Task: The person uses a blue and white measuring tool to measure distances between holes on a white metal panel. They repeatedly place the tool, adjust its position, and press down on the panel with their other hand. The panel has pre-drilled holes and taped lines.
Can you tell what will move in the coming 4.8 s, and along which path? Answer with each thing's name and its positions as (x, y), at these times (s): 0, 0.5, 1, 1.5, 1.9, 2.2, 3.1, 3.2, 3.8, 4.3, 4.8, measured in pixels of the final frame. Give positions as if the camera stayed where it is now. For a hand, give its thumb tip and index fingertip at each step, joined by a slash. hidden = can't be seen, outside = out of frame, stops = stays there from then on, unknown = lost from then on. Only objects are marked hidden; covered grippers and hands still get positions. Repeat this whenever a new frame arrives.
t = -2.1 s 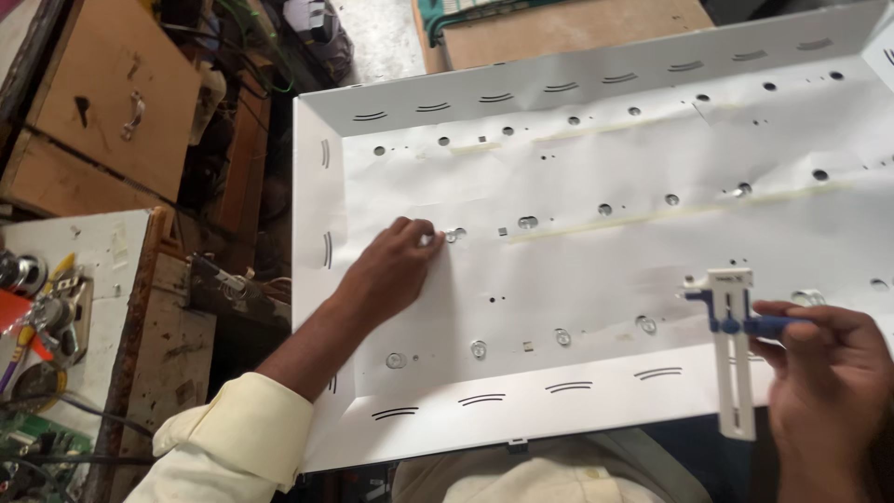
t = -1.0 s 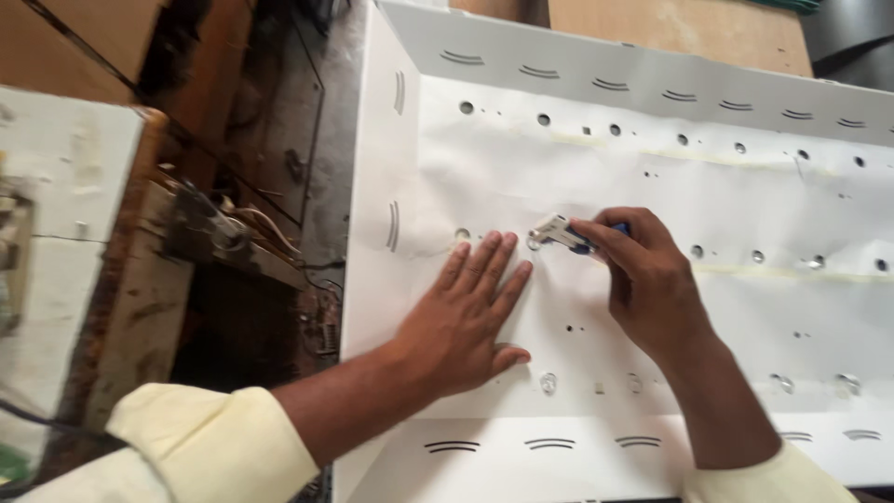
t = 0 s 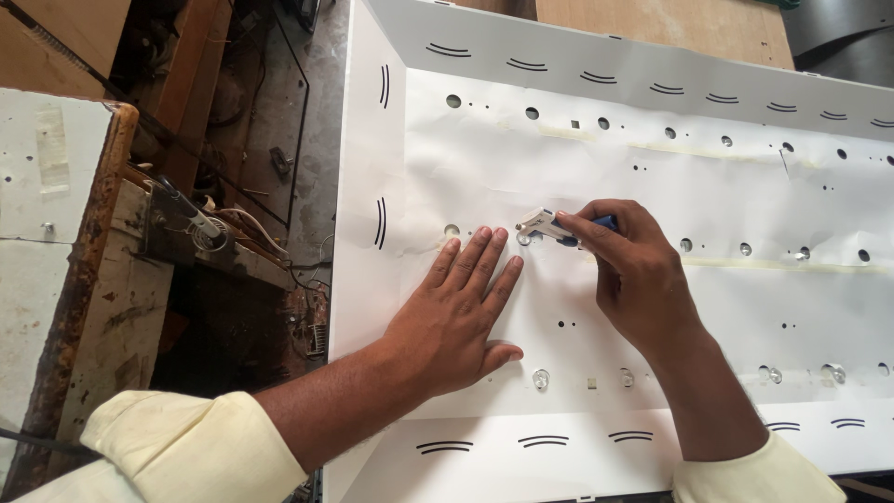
blue and white compass-style measuring tool: (563, 229) (572, 223) (549, 217) (552, 214) (566, 226) (548, 236) (577, 215) (578, 214) (541, 203) (560, 215) (551, 202)
right hand: (602, 245)/(560, 211) (597, 238)/(535, 218) (553, 212)/(554, 187) (550, 198)/(556, 180) (552, 198)/(562, 185) (543, 204)/(577, 199) (594, 187)/(599, 179) (587, 184)/(605, 176) (550, 186)/(600, 186) (567, 205)/(581, 190) (553, 193)/(600, 192)

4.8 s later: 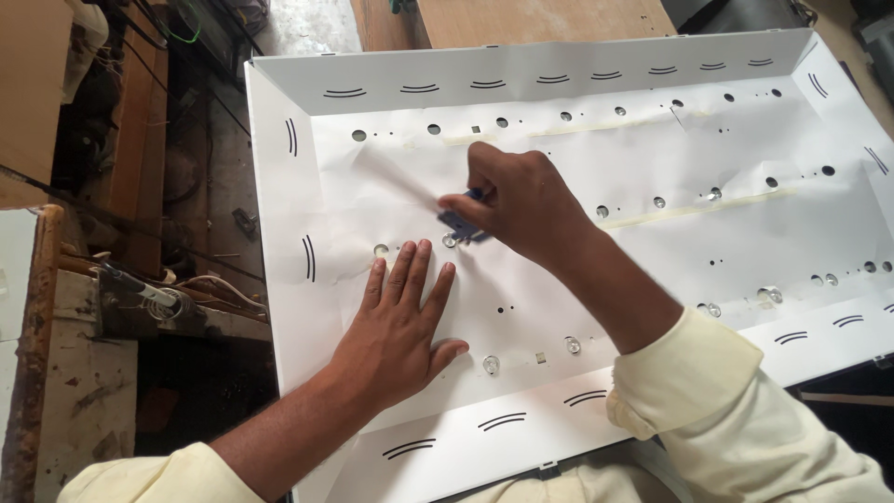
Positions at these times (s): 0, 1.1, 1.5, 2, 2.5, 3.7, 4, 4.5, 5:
blue and white compass-style measuring tool: (450, 214) (768, 355) (787, 368) (827, 409) (839, 407) (755, 266) (652, 203) (606, 204) (605, 204)
left hand: (467, 344)/(444, 267) (433, 212)/(433, 216) (434, 218)/(443, 224) (436, 212)/(438, 219) (412, 423)/(425, 397) (539, 284)/(519, 235) (554, 280)/(551, 227) stops
right hand: (449, 206)/(489, 194) (776, 354)/(770, 362) (764, 351)/(760, 357) (756, 359)/(755, 361) (758, 368)/(762, 368) (800, 273)/(823, 261) (687, 201)/(681, 175) (624, 192)/(609, 173) (623, 194)/(606, 173)

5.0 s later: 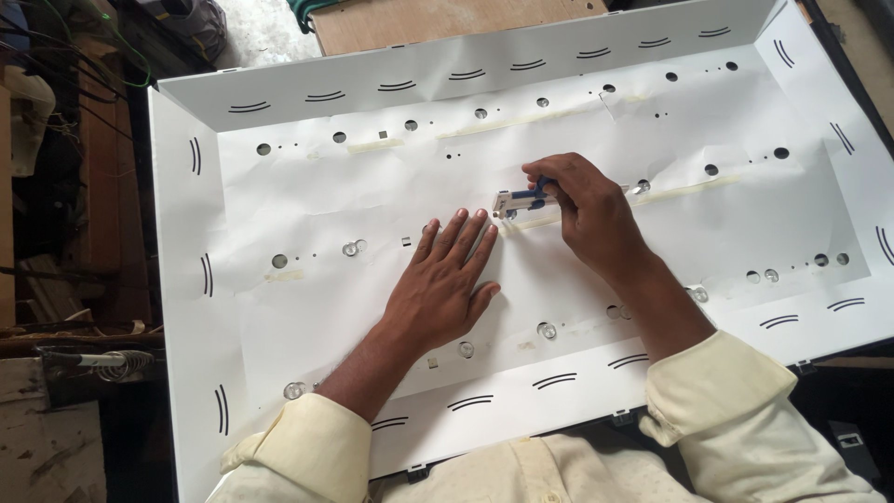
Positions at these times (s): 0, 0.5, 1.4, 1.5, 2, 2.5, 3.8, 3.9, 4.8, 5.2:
blue and white compass-style measuring tool: (534, 200) (531, 198) (494, 196) (494, 189) (493, 187) (508, 194) (513, 188) (512, 189) (506, 214) (548, 205)
left hand: (495, 282)/(489, 227) (495, 283)/(489, 228) (497, 283)/(500, 235) (497, 289)/(504, 248) (498, 292)/(507, 248) (497, 292)/(506, 247) (496, 292)/(505, 251) (494, 291)/(505, 250) (494, 286)/(504, 246) (490, 260)/(489, 208)
right hand: (554, 186)/(529, 167) (555, 187)/(528, 167) (527, 184)/(510, 168) (523, 186)/(512, 168) (501, 189)/(495, 174) (493, 187)/(507, 176) (508, 167)/(518, 154) (503, 170)/(517, 160) (491, 182)/(535, 176) (544, 164)/(579, 169)

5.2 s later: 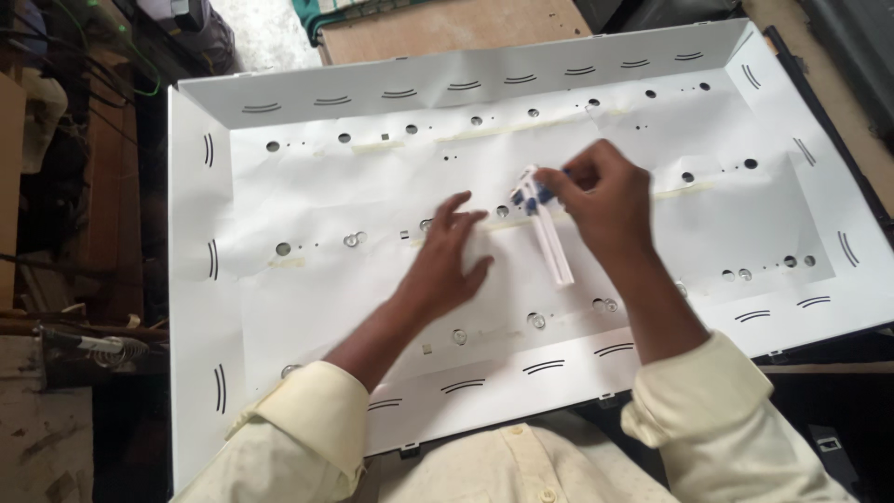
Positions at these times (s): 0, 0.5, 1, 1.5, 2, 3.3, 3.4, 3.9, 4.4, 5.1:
blue and white compass-style measuring tool: (539, 210) (665, 282) (679, 307) (672, 312) (667, 308) (667, 306) (665, 306) (664, 301) (666, 188) (592, 170)
left hand: (485, 263)/(484, 213) (479, 223)/(491, 216) (489, 217)/(511, 216) (504, 230)/(505, 228) (519, 198)/(512, 186) (500, 259)/(507, 222) (498, 258)/(506, 223) (491, 218)/(503, 197) (558, 262)/(543, 206) (555, 261)/(550, 206)
right hand: (536, 172)/(568, 177) (706, 246)/(730, 253) (728, 280)/(743, 290) (721, 285)/(726, 289) (718, 282)/(718, 287) (722, 282)/(718, 285) (722, 283)/(716, 285) (720, 278)/(716, 281) (688, 179)/(705, 169) (584, 179)/(598, 148)

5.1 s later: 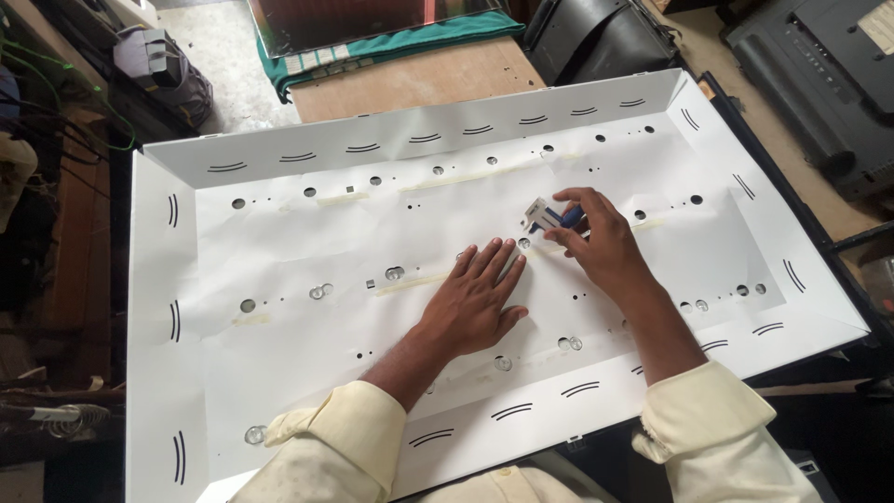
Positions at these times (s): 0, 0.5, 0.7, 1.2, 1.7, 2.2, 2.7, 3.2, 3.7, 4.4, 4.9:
blue and white compass-style measuring tool: (555, 222) (549, 230) (548, 229) (541, 230) (537, 252) (512, 238) (526, 251) (518, 232) (553, 222) (540, 224) (546, 223)
right hand: (548, 231)/(559, 201) (547, 239)/(553, 211) (546, 239)/(550, 212) (545, 226)/(534, 196) (523, 229)/(512, 206) (517, 225)/(524, 210) (536, 242)/(531, 218) (529, 222)/(534, 208) (592, 223)/(553, 211) (579, 224)/(534, 216) (559, 216)/(543, 196)

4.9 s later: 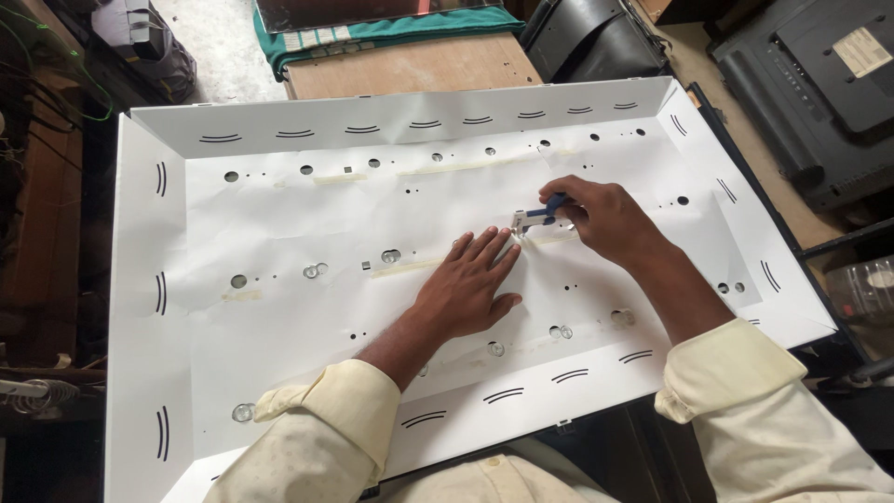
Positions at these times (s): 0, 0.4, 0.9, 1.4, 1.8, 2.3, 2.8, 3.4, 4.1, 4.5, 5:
blue and white compass-style measuring tool: (545, 215) (541, 223) (532, 234) (517, 218) (525, 219) (525, 207) (528, 205) (518, 205) (506, 204) (518, 206) (524, 203)
right hand: (558, 209)/(544, 189) (549, 210)/(540, 194) (528, 209)/(529, 200) (528, 202)/(544, 199) (536, 204)/(547, 202) (537, 205)/(554, 204) (539, 205)/(548, 206) (530, 199)/(533, 201) (523, 208)/(526, 210) (522, 212)/(529, 217) (531, 210)/(536, 215)

